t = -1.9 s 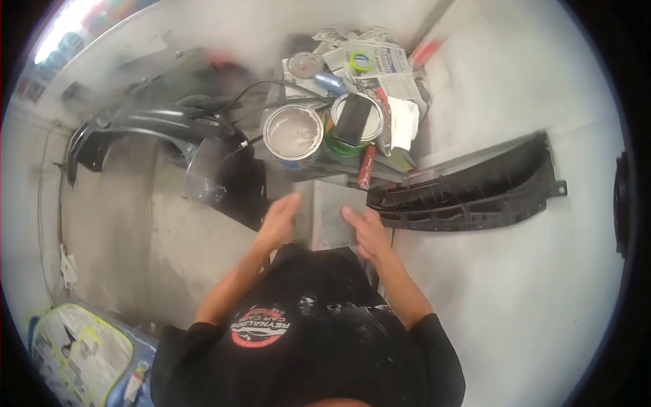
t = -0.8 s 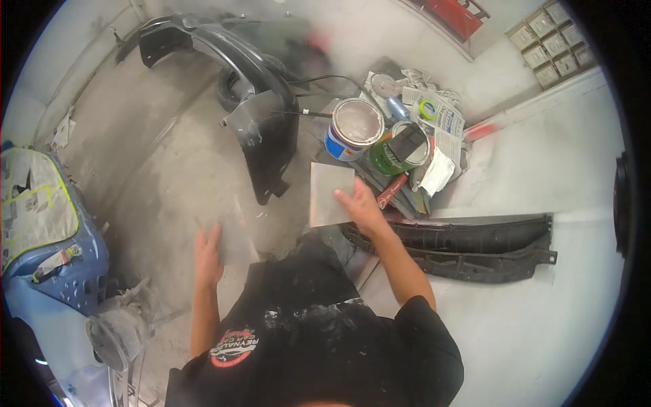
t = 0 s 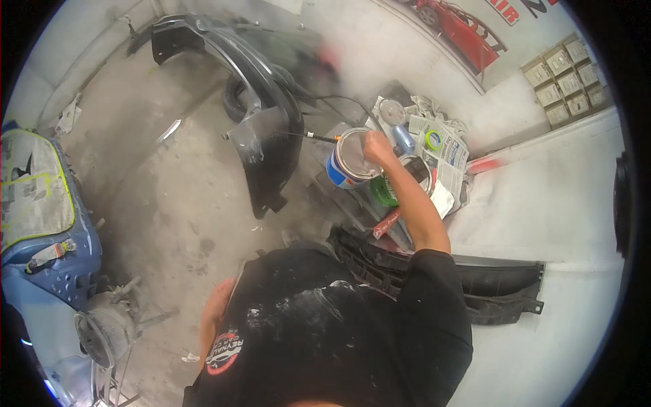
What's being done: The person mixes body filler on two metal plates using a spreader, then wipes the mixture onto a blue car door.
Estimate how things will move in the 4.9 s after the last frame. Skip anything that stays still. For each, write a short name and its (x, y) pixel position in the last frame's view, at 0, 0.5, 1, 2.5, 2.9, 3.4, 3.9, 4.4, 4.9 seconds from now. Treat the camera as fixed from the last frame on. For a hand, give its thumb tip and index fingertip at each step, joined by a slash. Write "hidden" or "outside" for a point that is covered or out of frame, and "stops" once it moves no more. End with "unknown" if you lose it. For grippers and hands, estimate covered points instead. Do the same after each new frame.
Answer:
rectangular metal spreader plate: (235, 285) (228, 296) (242, 213) (349, 139) (291, 118) (235, 176) (238, 204) (235, 221) (243, 220)
rectangular metal spreader plate: (358, 155) (358, 158) (397, 150) (388, 158) (415, 153) (389, 149) (366, 122) (350, 138) (370, 137)
left hand: (234, 279)/(245, 283) (222, 278)/(232, 283) (226, 200)/(240, 199) (340, 128)/(356, 133) (275, 106)/(292, 106) (225, 163)/(237, 163) (221, 194)/(237, 192) (218, 210)/(234, 204) (224, 205)/(239, 200)
right hand: (367, 144)/(368, 142) (359, 150)/(358, 149) (403, 145)/(399, 134) (398, 185)/(385, 158) (421, 171)/(417, 155) (400, 160)/(398, 150) (373, 138)/(367, 135) (363, 144)/(355, 145) (382, 144)/(377, 137)

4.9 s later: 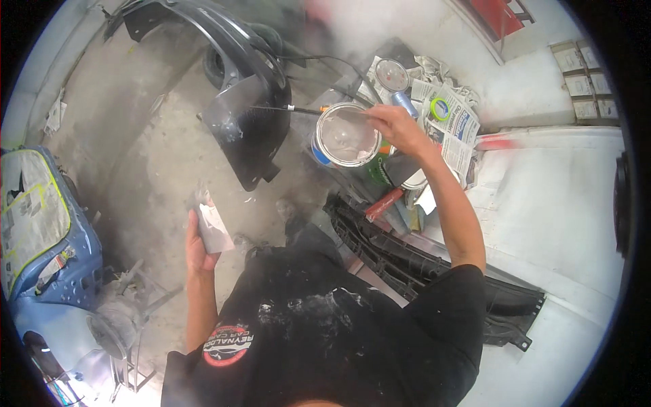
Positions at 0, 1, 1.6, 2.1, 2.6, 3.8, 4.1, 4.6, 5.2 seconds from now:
rectangular metal spreader plate: (213, 224) (213, 229) (206, 273) (207, 269) (198, 246) (202, 247) (202, 246) (198, 250) (212, 284)
rectangular metal spreader plate: (356, 115) (342, 180) (326, 168) (326, 193) (356, 169) (315, 120) (328, 118) (310, 206) (337, 172)
left hand: (190, 211)/(206, 202) (189, 215)/(210, 209) (185, 260)/(199, 260) (186, 253)/(199, 254) (178, 230)/(194, 226) (181, 237)/(197, 228) (179, 236)/(195, 225) (175, 237)/(189, 229) (191, 276)/(204, 273)
right hand: (372, 124)/(365, 114) (350, 189)/(347, 176) (326, 183)/(326, 175) (332, 199)/(330, 191) (363, 180)/(366, 169) (320, 111)/(309, 107) (336, 109)/(329, 104) (325, 214)/(324, 206) (337, 186)/(334, 172)

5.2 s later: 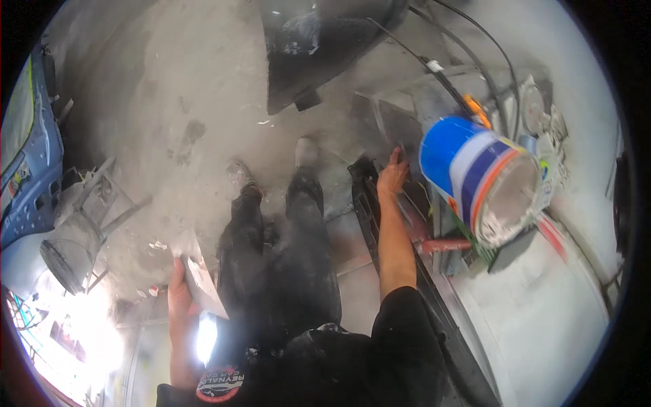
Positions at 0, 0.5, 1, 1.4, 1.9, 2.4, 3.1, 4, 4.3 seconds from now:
rectangular metal spreader plate: (200, 278) (198, 274) (266, 242) (236, 217) (212, 208) (224, 210) (509, 287) (207, 238) (202, 228)
rectangular metal spreader plate: (401, 151) (378, 172) (548, 254) (538, 183) (512, 232) (541, 231) (494, 355) (513, 235) (516, 203)
left hand: (170, 257)/(190, 259) (167, 249)/(186, 254) (224, 218)/(258, 210) (196, 188)/(233, 187) (173, 182)/(208, 178) (174, 176)/(216, 171) (529, 268)/(539, 243) (209, 222)/(220, 219) (197, 220)/(204, 209)
right hand: (391, 167)/(397, 149) (370, 179)/(384, 177) (552, 265)/(560, 251) (550, 204)/(551, 188) (518, 214)/(521, 215) (552, 227)/(554, 218) (478, 354)/(519, 368) (518, 203)/(517, 203) (515, 205)/(514, 206)

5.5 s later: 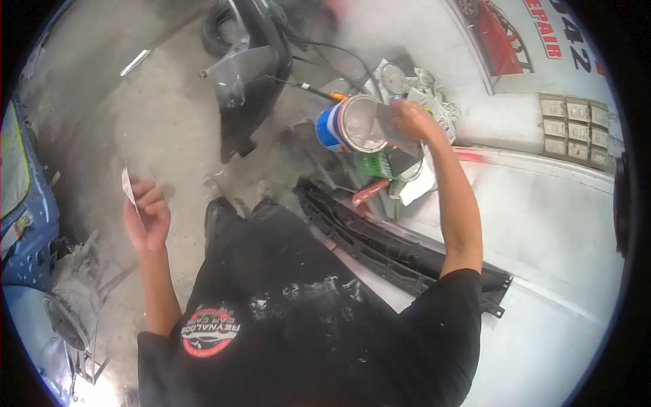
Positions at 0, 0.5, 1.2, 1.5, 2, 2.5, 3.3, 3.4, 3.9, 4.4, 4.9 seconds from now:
rectangular metal spreader plate: (130, 193) (172, 217) (183, 205) (256, 140) (376, 116) (374, 113) (359, 97) (362, 103) (367, 125) (367, 138) (327, 115)
rectangular metal spreader plate: (398, 129) (376, 130) (383, 135) (404, 135) (418, 136) (429, 138) (375, 179) (409, 171) (413, 146) (396, 160) (374, 177)
left hand: (128, 190)/(130, 177) (162, 210)/(171, 206) (164, 195)/(178, 191) (230, 130)/(255, 128) (366, 98)/(378, 103) (363, 94)/(377, 95) (344, 80)/(351, 96) (347, 78)/(358, 82) (357, 114)/(368, 106) (356, 129)/(363, 124) (309, 112)/(309, 113)
right hand: (397, 120)/(394, 107) (377, 125)/(379, 125) (379, 129)/(369, 122) (409, 129)/(405, 117) (420, 155)/(426, 140) (424, 163)/(421, 142) (381, 190)/(373, 178) (407, 192)/(409, 179) (411, 165)/(404, 147) (409, 153)/(397, 143) (380, 187)/(377, 168)

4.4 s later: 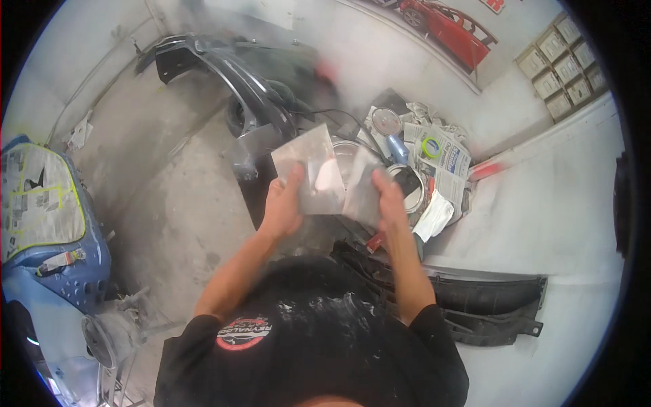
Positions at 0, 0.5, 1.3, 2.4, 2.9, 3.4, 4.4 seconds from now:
rectangular metal spreader plate: (310, 171) (282, 163) (243, 206) (276, 181) (342, 144) (291, 129) (126, 335)
rectangular metal spreader plate: (364, 187) (345, 208) (362, 171) (381, 162) (407, 145) (333, 147) (134, 299)
left hand: (292, 165)/(307, 161) (262, 164)/(272, 166) (225, 205)/(241, 201) (264, 175)/(277, 175) (334, 132)/(343, 138) (278, 126)/(304, 119) (120, 347)/(123, 331)
right hand: (371, 175)/(364, 172) (353, 216)/(345, 199) (370, 172)/(369, 162) (389, 156)/(390, 145) (422, 149)/(420, 136) (358, 178)/(348, 161) (151, 301)/(134, 293)

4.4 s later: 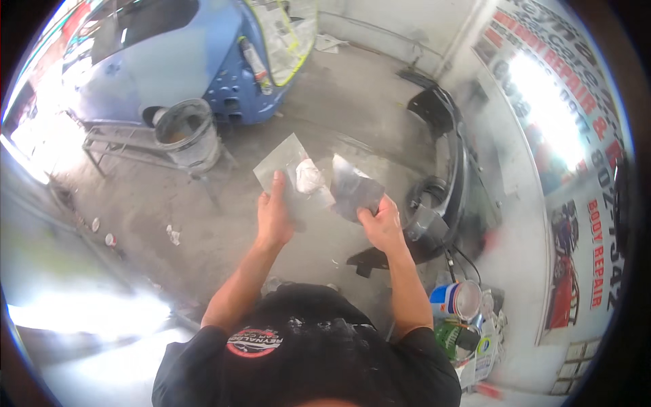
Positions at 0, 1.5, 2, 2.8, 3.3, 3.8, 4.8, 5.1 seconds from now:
rectangular metal spreader plate: (294, 180) (289, 205) (289, 215) (277, 180) (321, 208) (346, 222) (308, 214) (323, 240)
rectangular metal spreader plate: (355, 189) (353, 188) (336, 194) (320, 229) (359, 203) (393, 200) (355, 212) (369, 219)
left hand: (278, 173)/(289, 173) (276, 188)/(291, 190) (279, 199)/(295, 204) (250, 175)/(265, 186) (309, 196)/(323, 193) (335, 217)/(327, 224) (294, 203)/(305, 204) (314, 225)/(323, 231)
right hand: (367, 210)/(362, 189) (358, 173)/(353, 176) (340, 204)/(339, 196) (333, 243)/(310, 235) (360, 230)/(349, 209) (397, 220)/(386, 199) (361, 234)/(345, 214) (387, 223)/(369, 210)

